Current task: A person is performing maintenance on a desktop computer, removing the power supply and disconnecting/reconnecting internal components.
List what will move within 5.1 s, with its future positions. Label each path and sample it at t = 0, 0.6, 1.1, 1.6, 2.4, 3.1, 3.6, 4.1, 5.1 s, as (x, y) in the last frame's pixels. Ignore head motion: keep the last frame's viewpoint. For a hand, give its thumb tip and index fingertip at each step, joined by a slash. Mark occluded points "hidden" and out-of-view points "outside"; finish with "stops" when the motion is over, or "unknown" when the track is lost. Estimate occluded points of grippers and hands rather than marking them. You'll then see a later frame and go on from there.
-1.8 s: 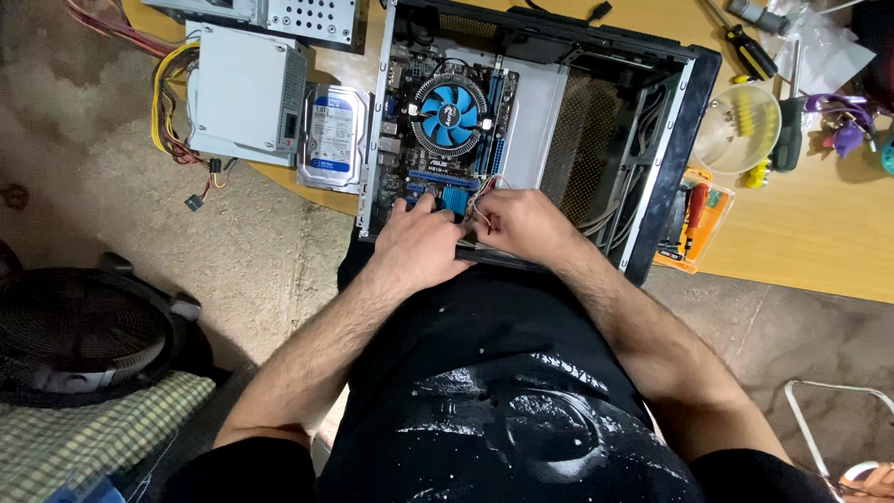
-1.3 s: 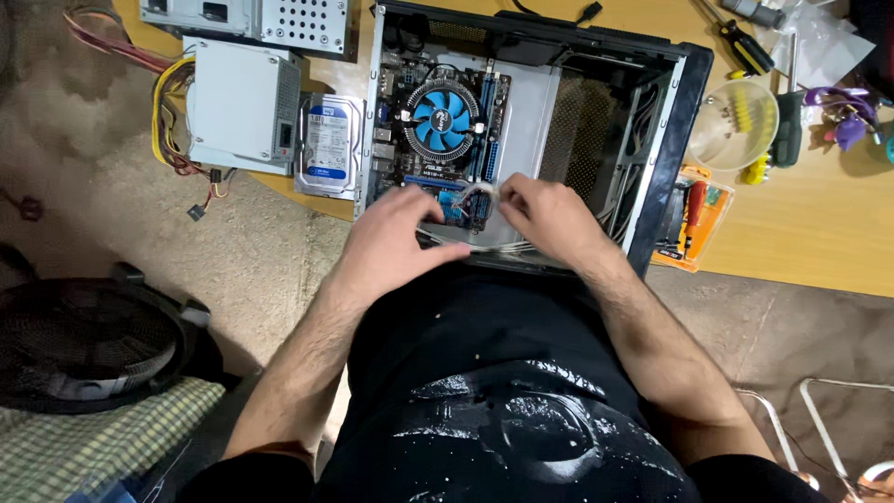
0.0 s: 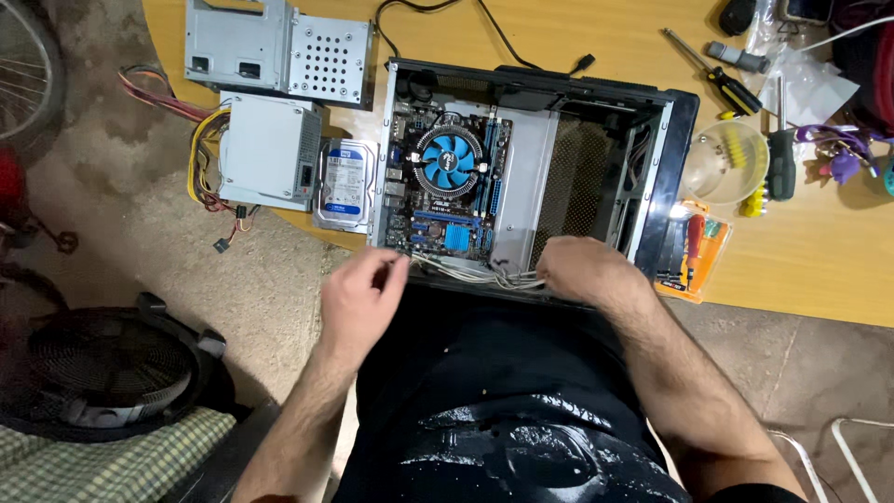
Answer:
bundle of grey front-panel cables: (482, 275) (444, 268) (445, 272) (440, 274) (439, 278) (429, 270) (429, 269) (425, 268) (439, 276)
left hand: (404, 263)/(401, 265) (389, 255)/(384, 251) (425, 285)/(415, 256) (417, 289)/(411, 267) (420, 295)/(412, 261) (412, 281)/(409, 256) (410, 277)/(407, 264) (414, 291)/(410, 263) (415, 290)/(407, 263)
right hand: (539, 281)/(547, 278) (447, 260)/(445, 251) (434, 258)/(440, 249) (431, 259)/(435, 253) (428, 260)/(429, 256) (422, 253)/(428, 249) (422, 259)/(425, 250) stops

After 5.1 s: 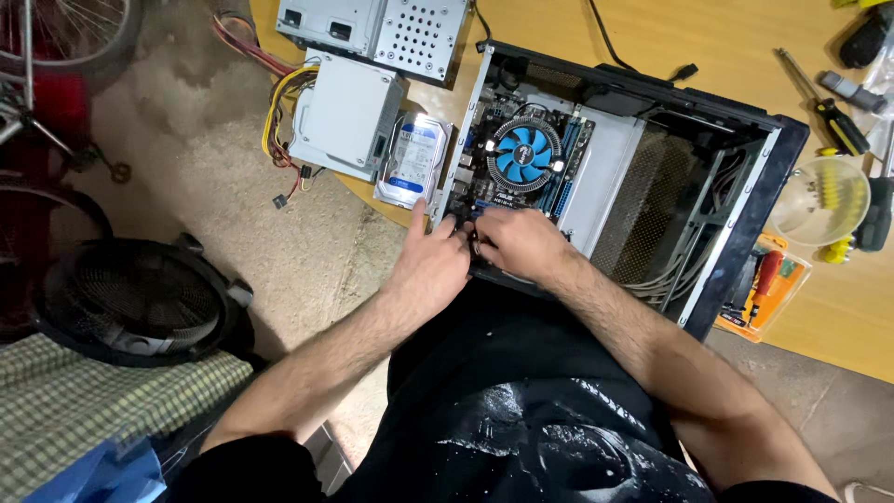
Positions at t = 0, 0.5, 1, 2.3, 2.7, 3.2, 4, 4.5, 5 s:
bundle of grey front-panel cables: (492, 268) (519, 278) (595, 287) (619, 289) (608, 282) (544, 282) (539, 275) (554, 303) (546, 276)
left hand: (466, 279)/(462, 250) (445, 270)/(423, 252) (444, 242)/(427, 228) (439, 242)/(428, 222) (441, 241)/(428, 222) (469, 261)/(438, 227) (495, 270)/(504, 256) (574, 326)/(563, 281) (532, 283)/(515, 283)
right hand: (481, 252)/(485, 241) (470, 254)/(469, 255) (463, 243)/(464, 231) (455, 244)/(463, 238) (450, 241)/(463, 240) (500, 252)/(499, 239) (548, 297)/(566, 298) (552, 317)/(565, 311) (570, 291)/(561, 275)

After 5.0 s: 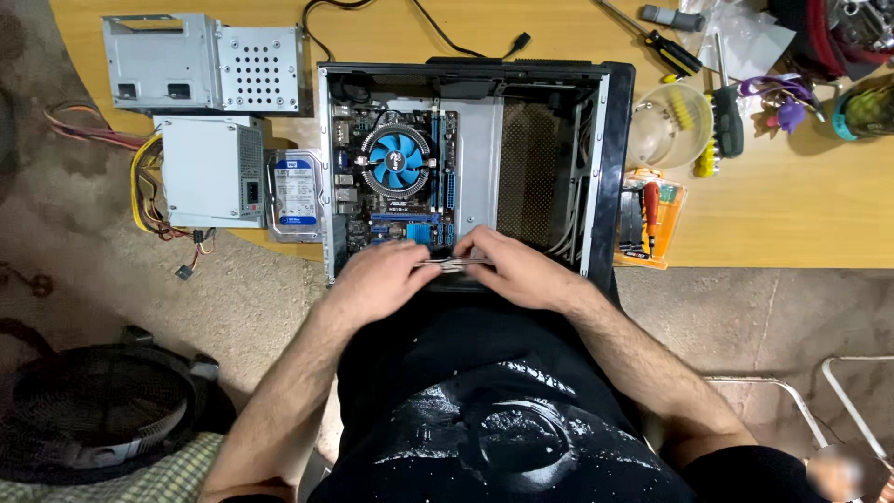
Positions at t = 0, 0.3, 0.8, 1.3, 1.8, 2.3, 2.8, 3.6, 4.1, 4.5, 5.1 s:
bundle of grey front-panel cables: (450, 263) (439, 270) (437, 271) (456, 268) (484, 263) (501, 258) (501, 257) (478, 261) stops
left hand: (435, 275)/(425, 278) (419, 266)/(405, 286) (422, 281)/(404, 264) (403, 259)/(395, 253) (370, 237)/(353, 218) (397, 240)/(374, 217) (424, 210)/(409, 180) (424, 191)/(393, 137) stops
right hand: (466, 271)/(457, 258) (464, 270)/(457, 271) (439, 293)/(454, 274) (490, 262)/(503, 276) (544, 252)/(529, 252) (593, 232)/(594, 225) (583, 227)/(582, 221) (439, 111)/(443, 119) (438, 102)/(432, 110) stops

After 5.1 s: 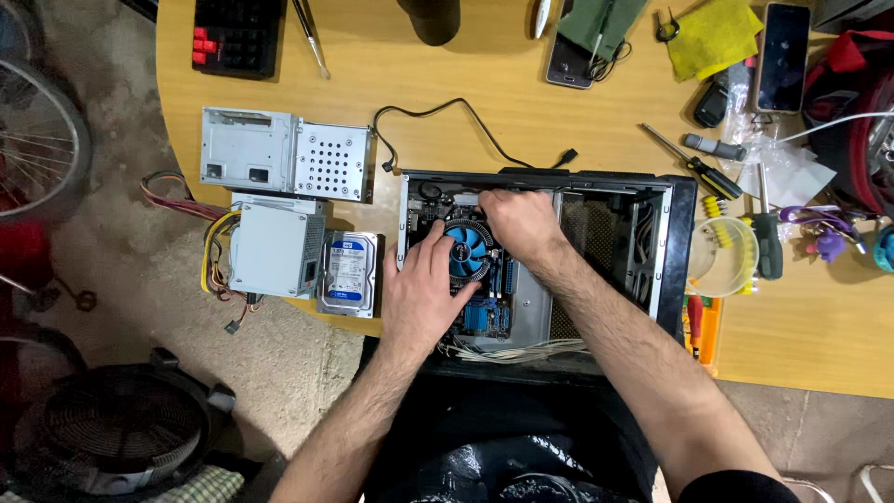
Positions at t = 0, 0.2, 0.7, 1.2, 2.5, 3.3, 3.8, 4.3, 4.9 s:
left hand: (473, 284)/(449, 239) (474, 284)/(450, 239) (480, 288)/(447, 247) (470, 335)/(463, 332) (501, 335)/(498, 300) (502, 334)/(497, 298) (502, 334)/(499, 299) (504, 336)/(504, 302) (507, 337)/(505, 304)
right hand: (491, 204)/(483, 203) (491, 203)/(484, 203) (492, 229)/(497, 222) (487, 306)/(483, 292) (513, 331)/(507, 309) (509, 329)/(502, 307) (509, 330)/(506, 314) (537, 256)/(519, 215) (532, 233)/(510, 207)

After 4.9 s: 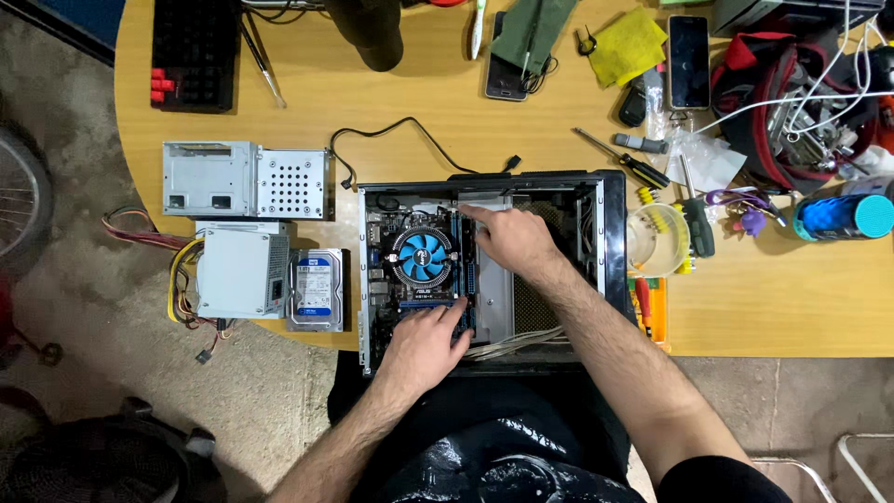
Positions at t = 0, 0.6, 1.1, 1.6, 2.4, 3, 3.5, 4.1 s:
black RAM stick: (461, 254) (461, 254) (460, 250) (474, 269) (432, 316) (318, 290) (297, 184) (308, 170)
left hand: (470, 330)/(467, 300) (467, 293)/(455, 292) (465, 294)/(454, 299) (456, 308)/(452, 316) (419, 337)/(410, 319) (323, 308)/(308, 296) (301, 213)/(284, 204) (299, 197)/(300, 186)
right hand: (485, 231)/(463, 209) (469, 217)/(458, 209) (467, 217)/(458, 211) (491, 226)/(484, 221) (457, 288)/(449, 279) (324, 281)/(304, 260) (296, 166)/(287, 148) (317, 162)/(306, 148)

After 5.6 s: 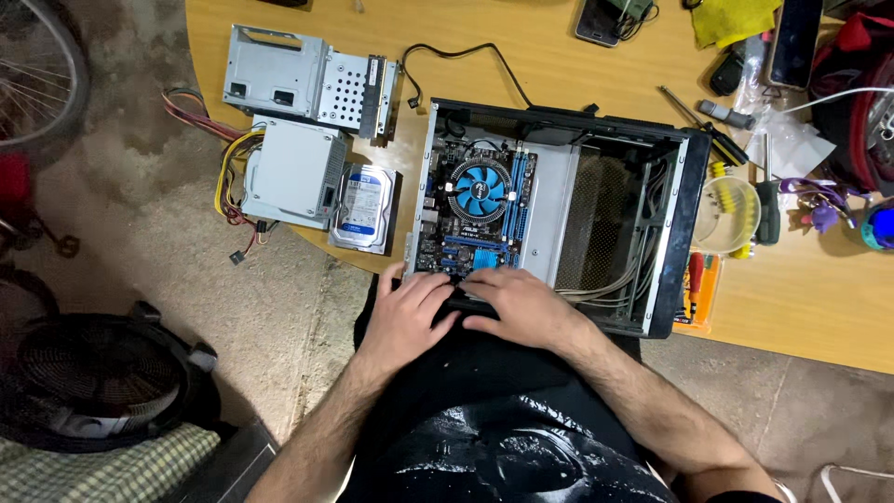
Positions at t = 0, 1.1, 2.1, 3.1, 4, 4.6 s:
bundle of grey front-panel cables: (472, 286) (473, 293) (489, 298) (520, 313) stops
left hand: (458, 310)/(451, 290) (457, 315)/(444, 295) (434, 234)/(418, 203) (525, 312)/(521, 291) (509, 217)/(505, 163) (507, 218)/(507, 156)
right hand: (463, 323)/(466, 293) (483, 318)/(483, 297) (515, 299)/(514, 286) (649, 381)/(630, 398) (519, 201)/(514, 203) (512, 201)/(513, 208)

